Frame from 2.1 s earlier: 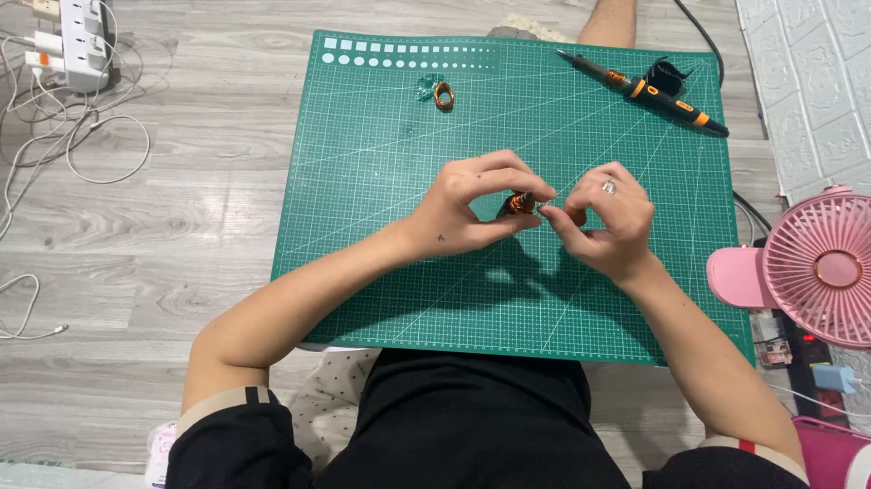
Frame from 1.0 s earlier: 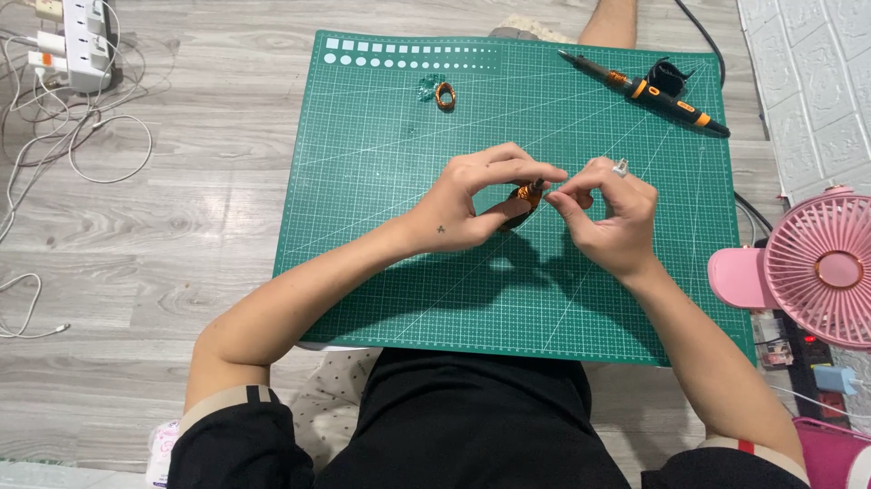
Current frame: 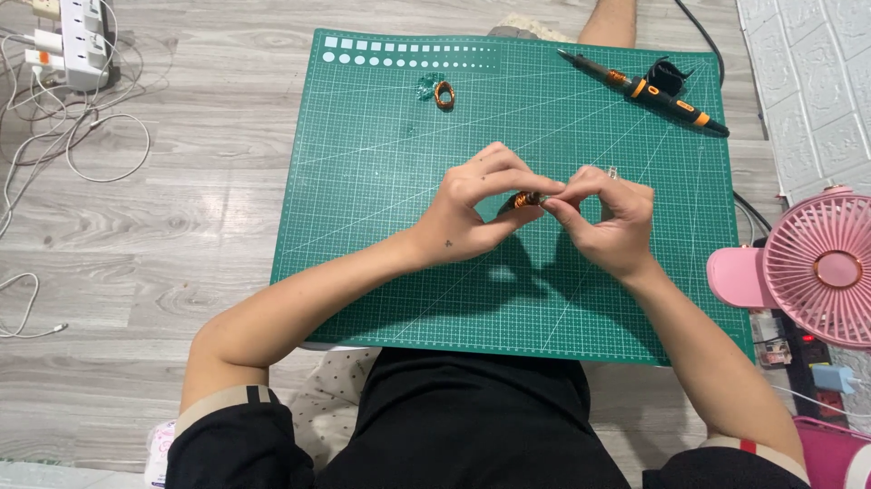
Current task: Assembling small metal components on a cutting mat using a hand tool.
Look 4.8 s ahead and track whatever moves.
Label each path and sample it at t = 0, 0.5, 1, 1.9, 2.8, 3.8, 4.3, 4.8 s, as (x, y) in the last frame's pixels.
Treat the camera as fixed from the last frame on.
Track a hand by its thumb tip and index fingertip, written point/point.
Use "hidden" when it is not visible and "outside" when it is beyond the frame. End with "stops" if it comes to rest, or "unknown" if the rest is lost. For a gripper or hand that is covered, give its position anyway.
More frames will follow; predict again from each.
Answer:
left hand: (541, 207)/(557, 191) (518, 181)/(552, 160) (541, 200)/(545, 188) (540, 204)/(554, 203) (525, 183)/(549, 179) (534, 194)/(540, 177) stops
right hand: (544, 198)/(553, 198) (548, 193)/(553, 194) (541, 199)/(563, 214) (542, 188)/(584, 225) (549, 183)/(561, 203) stops

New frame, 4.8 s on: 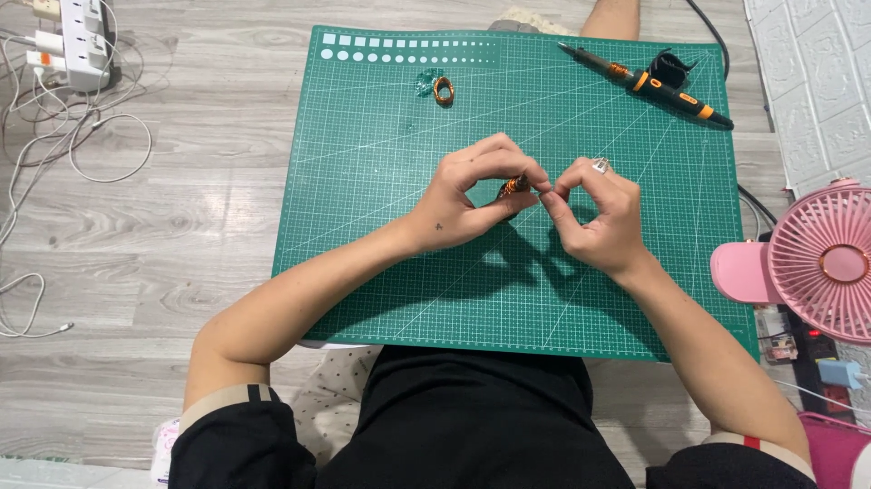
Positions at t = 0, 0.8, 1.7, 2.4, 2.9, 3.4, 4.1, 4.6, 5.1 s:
left hand: (535, 195)/(545, 178) (532, 195)/(554, 182) (532, 201)/(557, 200) (527, 191)/(557, 185) (536, 201)/(550, 197) (539, 204)/(549, 172) (532, 190)/(554, 170) (538, 203)/(561, 190) (530, 181)/(545, 169)
right hand: (546, 186)/(555, 204) (541, 194)/(563, 207) (541, 193)/(554, 202) (542, 192)/(552, 199) (537, 196)/(559, 211) (545, 200)/(561, 214) (545, 190)/(575, 209) (539, 199)/(574, 206) (546, 195)/(576, 223)

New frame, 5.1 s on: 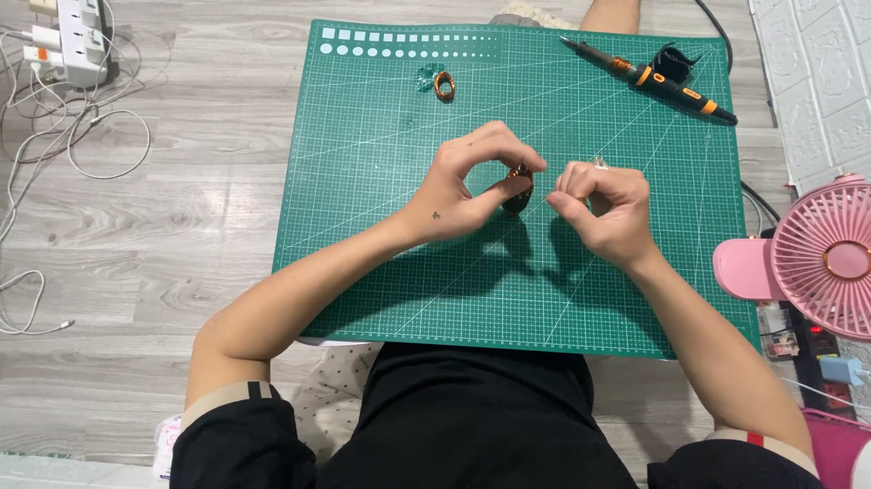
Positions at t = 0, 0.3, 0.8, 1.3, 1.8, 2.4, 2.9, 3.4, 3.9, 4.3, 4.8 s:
motor armature with copper windings: (517, 192) (520, 193) (520, 194) (516, 197) (523, 191) (519, 195) (479, 165) (474, 160) (471, 151) (462, 149) (458, 148)
left hand: (529, 176)/(544, 163) (528, 175)/(551, 164) (525, 176)/(551, 176) (511, 167)/(541, 182) (523, 183)/(544, 182) (526, 190)/(542, 205) (457, 120)/(486, 135) (446, 113)/(474, 125) (457, 102)/(483, 118) (425, 106)/(453, 116) (414, 117)/(442, 120)
right hand: (545, 190)/(576, 218) (544, 187)/(568, 215) (534, 184)/(585, 220) (548, 187)/(598, 218) (563, 162)/(585, 208) (541, 185)/(529, 192) (522, 208)/(516, 193) (538, 196)/(550, 211) (621, 168)/(608, 189) (528, 267)/(515, 250) (513, 265)/(523, 248)

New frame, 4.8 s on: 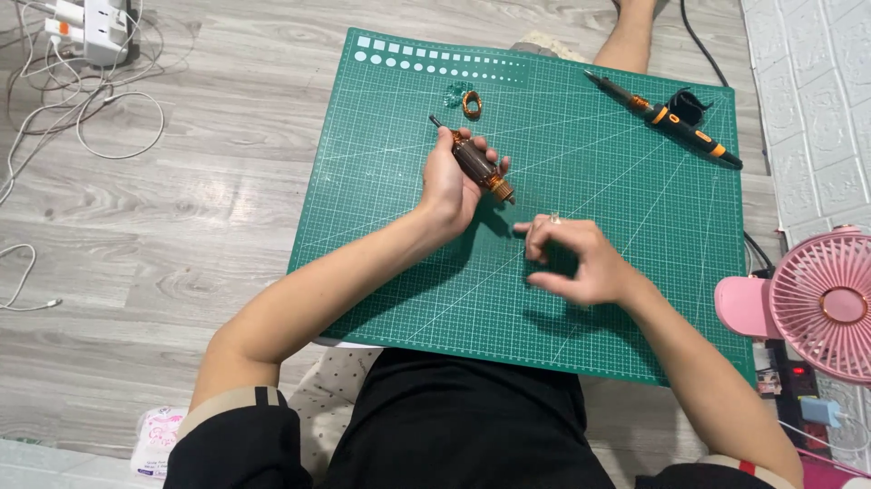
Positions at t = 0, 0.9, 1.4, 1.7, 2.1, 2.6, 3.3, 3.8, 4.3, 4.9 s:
motor armature with copper windings: (475, 162) (474, 170) (517, 180) (520, 187) (528, 191) (528, 199) (541, 230) (541, 229) (538, 227) (505, 173)
left hand: (436, 128)/(463, 133) (457, 123)/(476, 138) (522, 154)/(529, 185) (536, 170)/(542, 192) (550, 182)/(554, 195) (554, 191)/(560, 197) (565, 241)/(567, 199) (568, 241)/(565, 223) (563, 239)/(577, 204) (527, 161)/(525, 157)
right hand: (524, 279)/(534, 263) (617, 190)/(626, 211) (638, 157)/(631, 176) (593, 194)/(596, 175) (594, 197)/(591, 193) (575, 205)/(570, 202) (588, 197)/(588, 195) (586, 209)/(588, 217) (570, 219)/(578, 222) (565, 215)/(557, 215)

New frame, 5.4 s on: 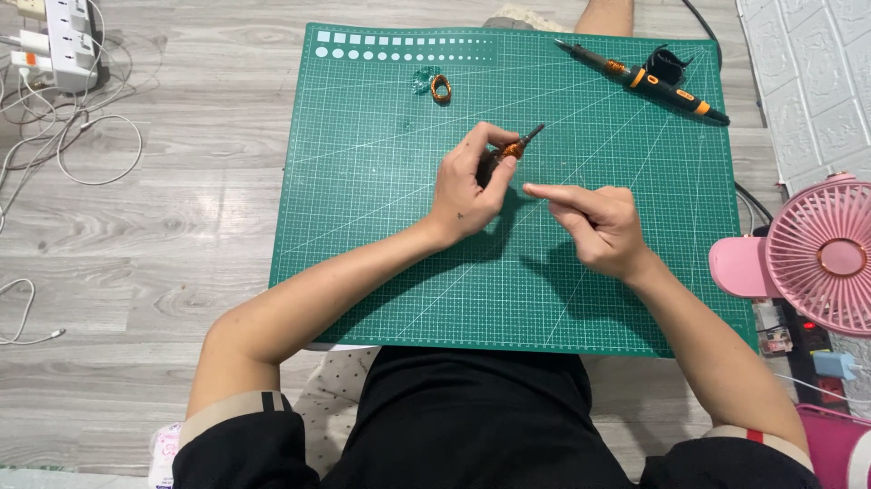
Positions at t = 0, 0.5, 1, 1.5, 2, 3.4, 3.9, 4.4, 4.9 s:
motor armature with copper windings: (493, 163) (500, 168) (487, 152) (511, 199) (521, 217) (513, 189) (497, 161) (498, 164) (519, 209)
left hand: (513, 157)/(518, 142) (514, 160)/(532, 148) (502, 140)/(507, 132) (545, 199)/(548, 194) (547, 228)/(555, 191) (545, 186)/(537, 176) (500, 144)/(499, 138) (503, 147)/(502, 140) (545, 210)/(547, 198)
right hand: (555, 199)/(526, 184) (545, 200)/(514, 187) (559, 190)/(523, 182) (575, 175)/(546, 160) (576, 169)/(574, 169) (556, 182)/(567, 199) (556, 188)/(523, 181) (564, 183)/(531, 177) (562, 186)/(546, 177)

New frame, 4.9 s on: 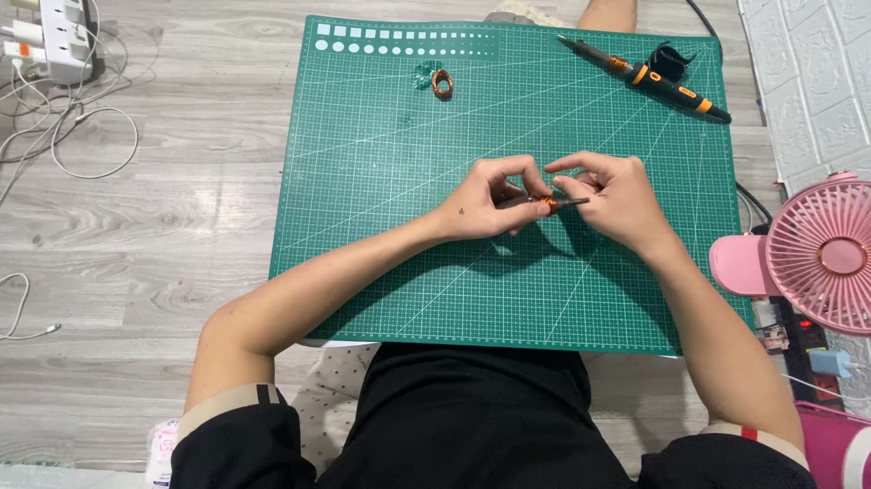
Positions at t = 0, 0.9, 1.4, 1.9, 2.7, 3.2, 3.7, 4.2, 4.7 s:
motor armature with copper windings: (520, 205) (524, 217) (522, 204) (506, 172) (521, 199) (522, 219) (527, 222) (521, 213) (523, 211)
left hand: (546, 206)/(548, 194) (555, 228)/(554, 215) (551, 205)/(553, 175) (530, 167)/(526, 157) (545, 204)/(543, 192) (549, 234)/(549, 208) (552, 235)/(545, 218) (550, 222)/(540, 211) (545, 213)/(542, 205)
right hand: (563, 182)/(547, 173) (563, 174)/(561, 176) (558, 184)/(568, 194) (553, 181)/(543, 185) (551, 186)/(563, 195) (559, 196)/(571, 192) (557, 201)/(574, 203) (563, 216)/(578, 210) (572, 221)/(574, 214)

